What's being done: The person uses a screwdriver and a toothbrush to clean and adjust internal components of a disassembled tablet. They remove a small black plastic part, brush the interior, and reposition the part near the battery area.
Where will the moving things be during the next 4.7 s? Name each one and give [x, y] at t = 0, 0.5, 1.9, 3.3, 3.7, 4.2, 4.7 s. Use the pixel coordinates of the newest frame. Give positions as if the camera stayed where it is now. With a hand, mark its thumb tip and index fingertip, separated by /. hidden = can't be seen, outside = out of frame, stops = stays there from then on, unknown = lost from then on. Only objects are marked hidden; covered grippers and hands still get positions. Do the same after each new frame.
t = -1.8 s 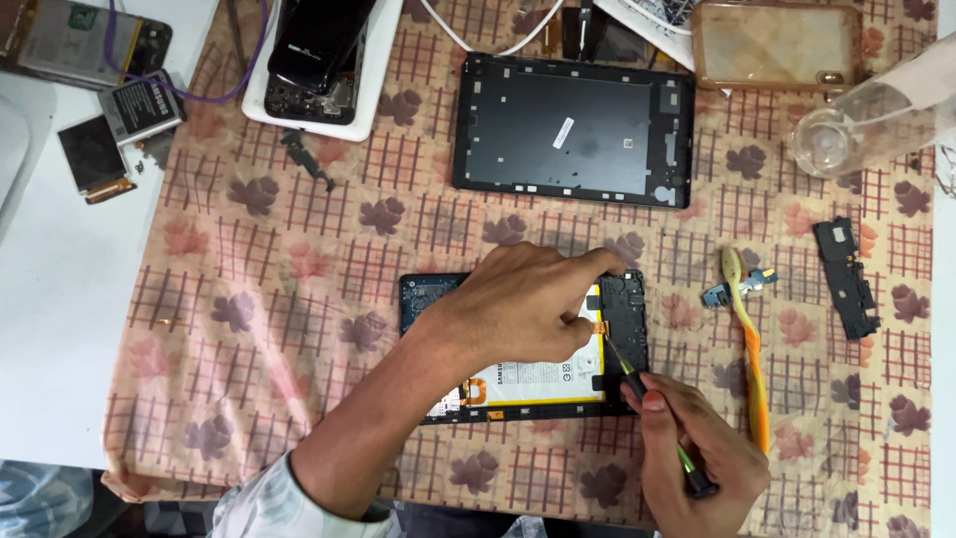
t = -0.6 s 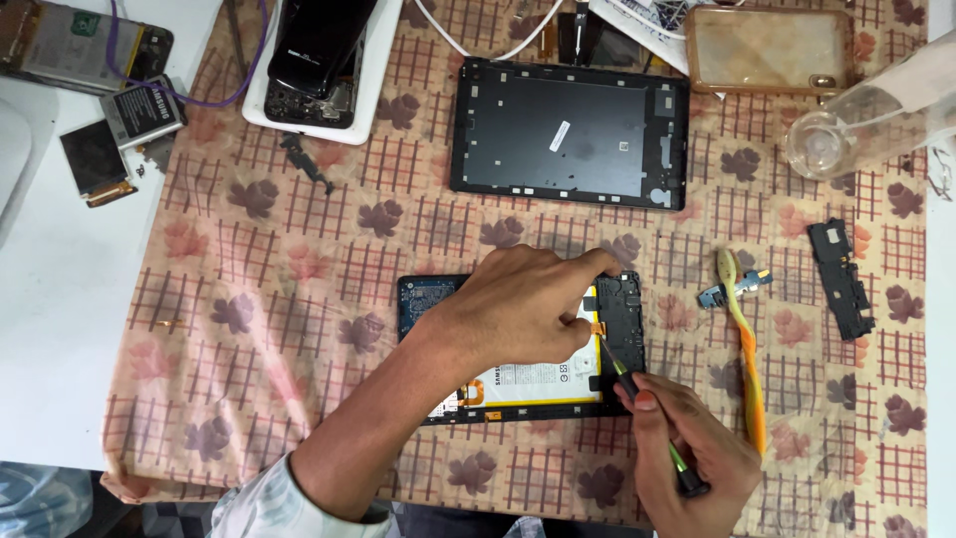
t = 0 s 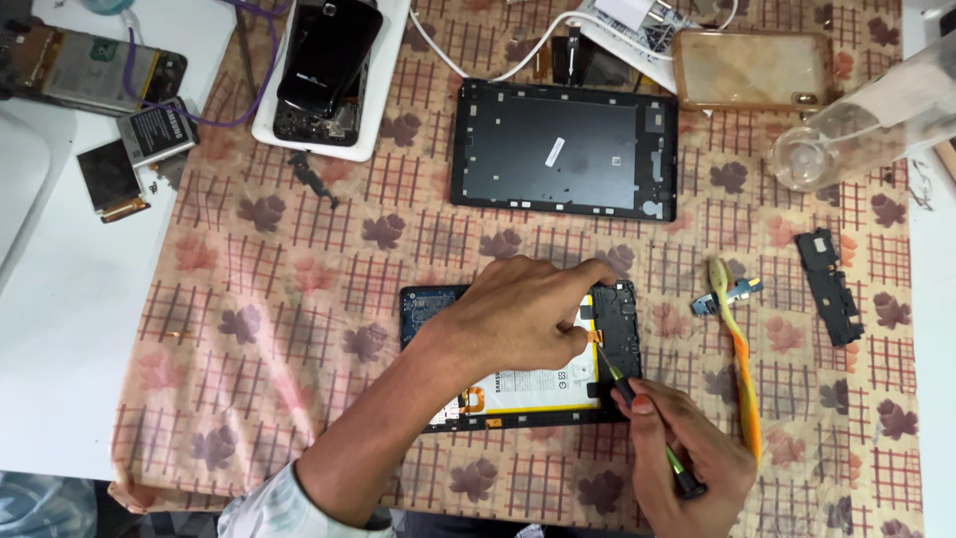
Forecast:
black and green precision screwdriver: [647, 418] [647, 413] [644, 413] [644, 415] [685, 417] [692, 379] [692, 379]
left hand: [568, 332]/[603, 278] [562, 330]/[599, 276] [565, 328]/[601, 272] [566, 332]/[600, 274] [562, 327]/[599, 277] [599, 348]/[591, 278] [573, 342]/[599, 278]
right hand: [640, 398]/[637, 381] [643, 398]/[642, 381] [641, 398]/[638, 381] [638, 395]/[634, 381] [670, 402]/[681, 380] [712, 406]/[739, 369] [740, 388]/[758, 352]

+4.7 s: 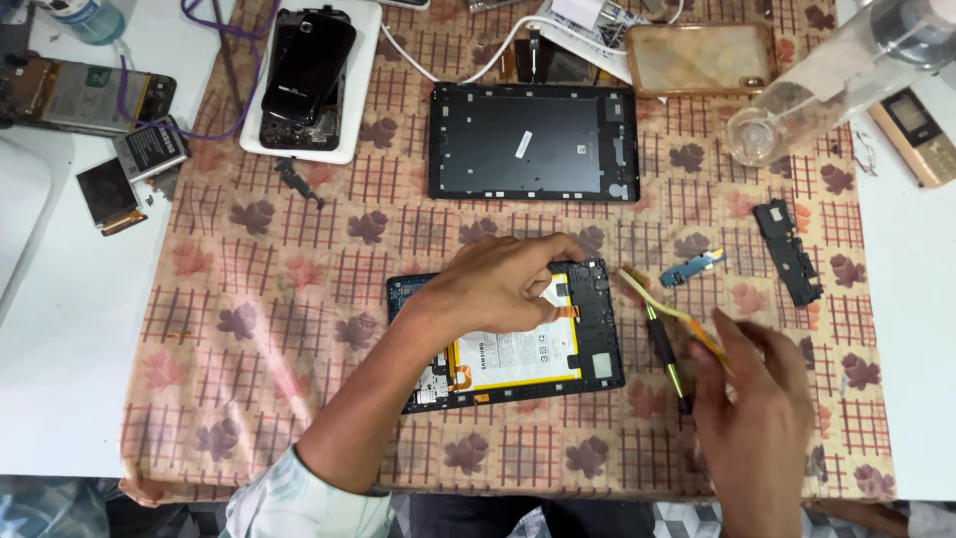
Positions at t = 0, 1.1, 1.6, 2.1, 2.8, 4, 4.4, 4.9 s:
yellow and orange toothbrush: [702, 333] [603, 391] [599, 394] [596, 397] [600, 380] [710, 332] [712, 336] [627, 396]
left hand: [552, 319]/[572, 261] [547, 316]/[552, 289] [547, 318]/[552, 287] [547, 318]/[547, 282] [544, 320]/[542, 284] [578, 308]/[547, 271] [564, 306]/[548, 283] [543, 316]/[554, 284]
right hand: [707, 349]/[720, 315] [616, 422]/[598, 372] [604, 455]/[597, 376] [595, 480]/[584, 385] [604, 460]/[601, 379] [652, 378]/[676, 349] [718, 356]/[728, 338] [642, 422]/[633, 391]

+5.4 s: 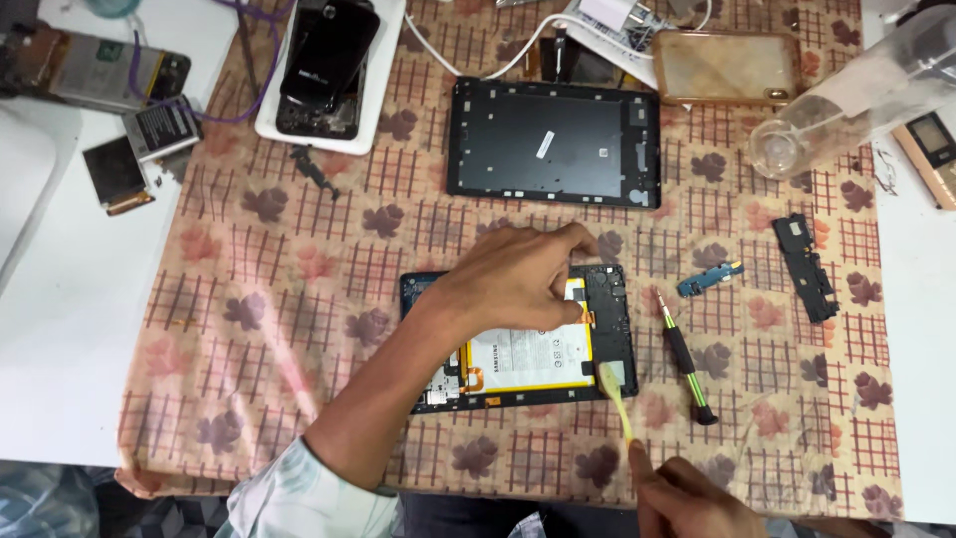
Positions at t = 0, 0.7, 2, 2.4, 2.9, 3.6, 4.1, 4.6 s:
yellow and orange toothbrush: [633, 445] [628, 386] [627, 401] [682, 436] [695, 410] [663, 404] [716, 406] [691, 443]
left hand: [569, 320]/[582, 257] [573, 317]/[591, 254] [571, 311]/[592, 259] [563, 315]/[589, 265] [563, 312]/[588, 266] [569, 311]/[589, 267] [572, 314]/[595, 265] [573, 316]/[602, 267]
right hand: [639, 471]/[624, 423] [640, 452]/[630, 391] [642, 467]/[629, 414] [720, 481]/[690, 448] [728, 437]/[701, 415] [706, 426]/[677, 405] [759, 438]/[725, 409] [731, 476]/[708, 446]

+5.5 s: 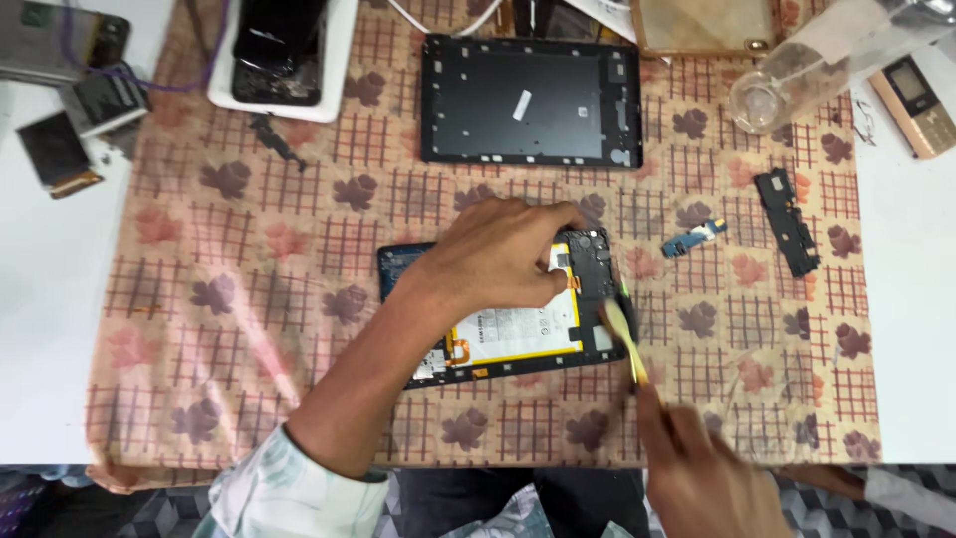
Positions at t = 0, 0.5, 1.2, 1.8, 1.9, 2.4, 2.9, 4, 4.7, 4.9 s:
yellow and orange toothbrush: [644, 383] [646, 388] [664, 398] [666, 351] [666, 355] [685, 325] [669, 331] [619, 358] [606, 339] [611, 346]
left hand: [556, 279]/[578, 231] [557, 286]/[582, 232] [555, 288]/[581, 232] [568, 279]/[579, 217] [571, 282]/[579, 217] [550, 293]/[575, 240] [548, 296]/[569, 241] [556, 297]/[571, 243] stops
right hand: [671, 456]/[648, 389] [670, 452]/[650, 395] [686, 457]/[668, 397] [673, 416]/[659, 334] [675, 421]/[660, 339] [740, 349]/[696, 335] [716, 371]/[674, 340] [636, 416]/[617, 362] [614, 396]/[604, 345] [608, 384]/[597, 330]

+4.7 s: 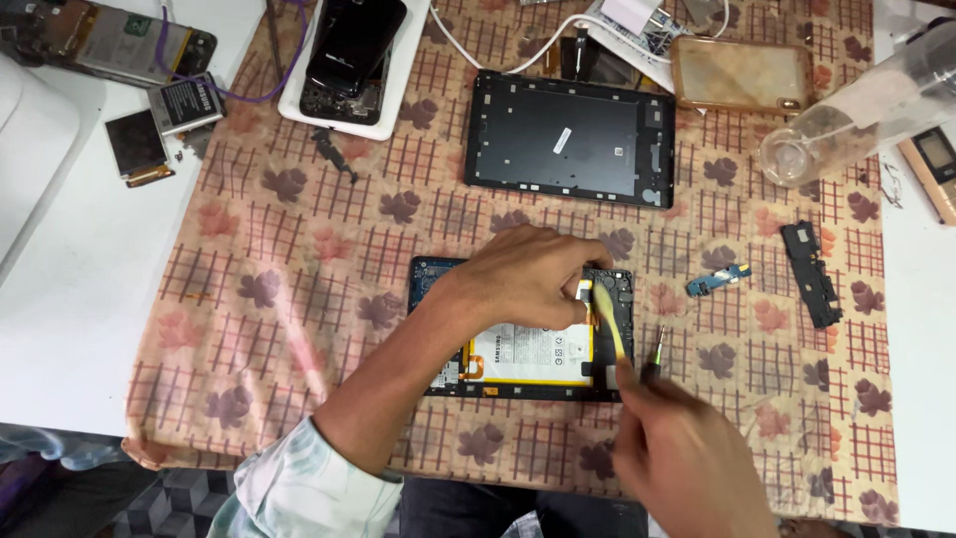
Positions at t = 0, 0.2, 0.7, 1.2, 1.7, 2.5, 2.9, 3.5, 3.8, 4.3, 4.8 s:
yellow and orange toothbrush: [624, 366] [629, 373] [636, 349] [602, 347] [623, 342] [653, 335] [650, 368] [657, 366] [736, 350] [745, 379] [730, 385]
left hand: [583, 328]/[595, 270] [583, 321]/[595, 272] [574, 319]/[596, 243] [561, 320]/[592, 235] [567, 320]/[592, 240] [558, 316]/[592, 240] [565, 321]/[592, 239] [560, 317]/[592, 239] [564, 320]/[591, 247] [605, 263]/[579, 266] [588, 276]/[577, 277]
right hand: [630, 424]/[622, 372] [625, 409]/[615, 357] [637, 396]/[631, 365] [625, 397]/[611, 353] [627, 399]/[620, 345] [671, 388]/[659, 362] [653, 405]/[639, 356] [678, 417]/[659, 378] [739, 374]/[751, 335] [745, 400]/[767, 368] [730, 405]/[747, 369]

